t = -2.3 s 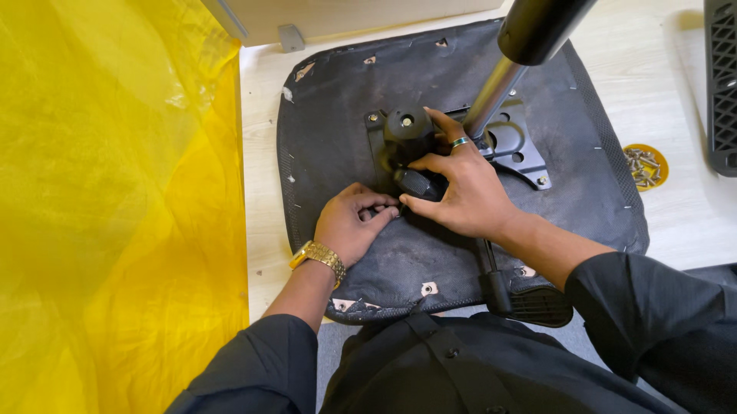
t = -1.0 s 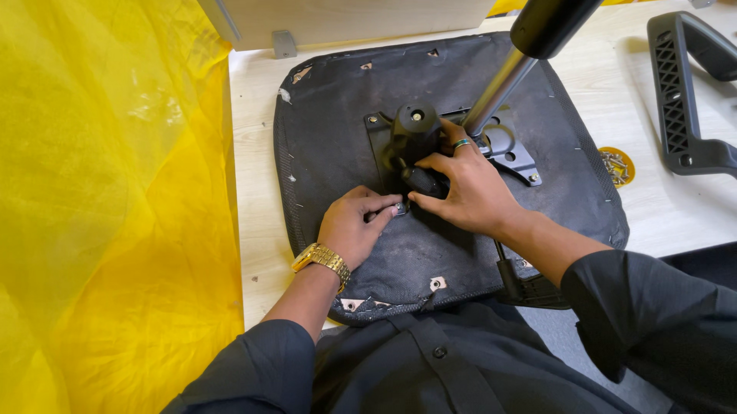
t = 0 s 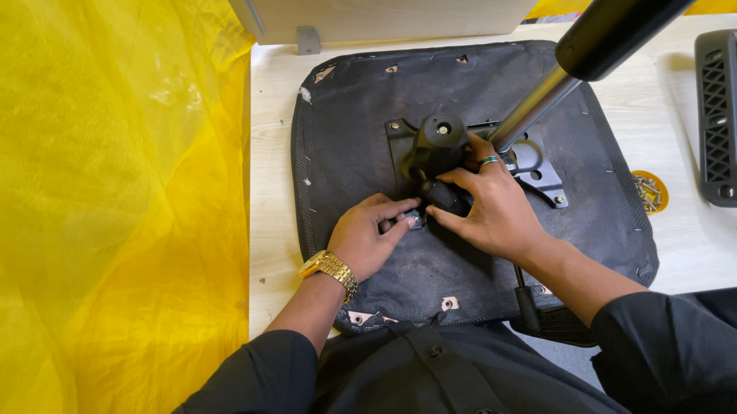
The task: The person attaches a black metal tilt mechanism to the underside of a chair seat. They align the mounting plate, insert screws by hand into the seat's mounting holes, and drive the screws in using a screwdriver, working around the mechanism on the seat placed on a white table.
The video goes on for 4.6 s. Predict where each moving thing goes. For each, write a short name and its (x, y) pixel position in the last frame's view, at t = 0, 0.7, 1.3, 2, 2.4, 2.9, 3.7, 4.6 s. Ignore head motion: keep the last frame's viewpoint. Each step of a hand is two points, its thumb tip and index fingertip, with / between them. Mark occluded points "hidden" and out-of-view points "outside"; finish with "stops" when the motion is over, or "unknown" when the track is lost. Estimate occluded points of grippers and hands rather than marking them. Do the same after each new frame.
left hand: (412, 221)/(418, 204) (414, 222)/(413, 216) (416, 223)/(411, 216) (419, 228)/(412, 213) (419, 222)/(410, 213) (418, 222)/(413, 214) (422, 221)/(410, 218) (420, 224)/(416, 211)

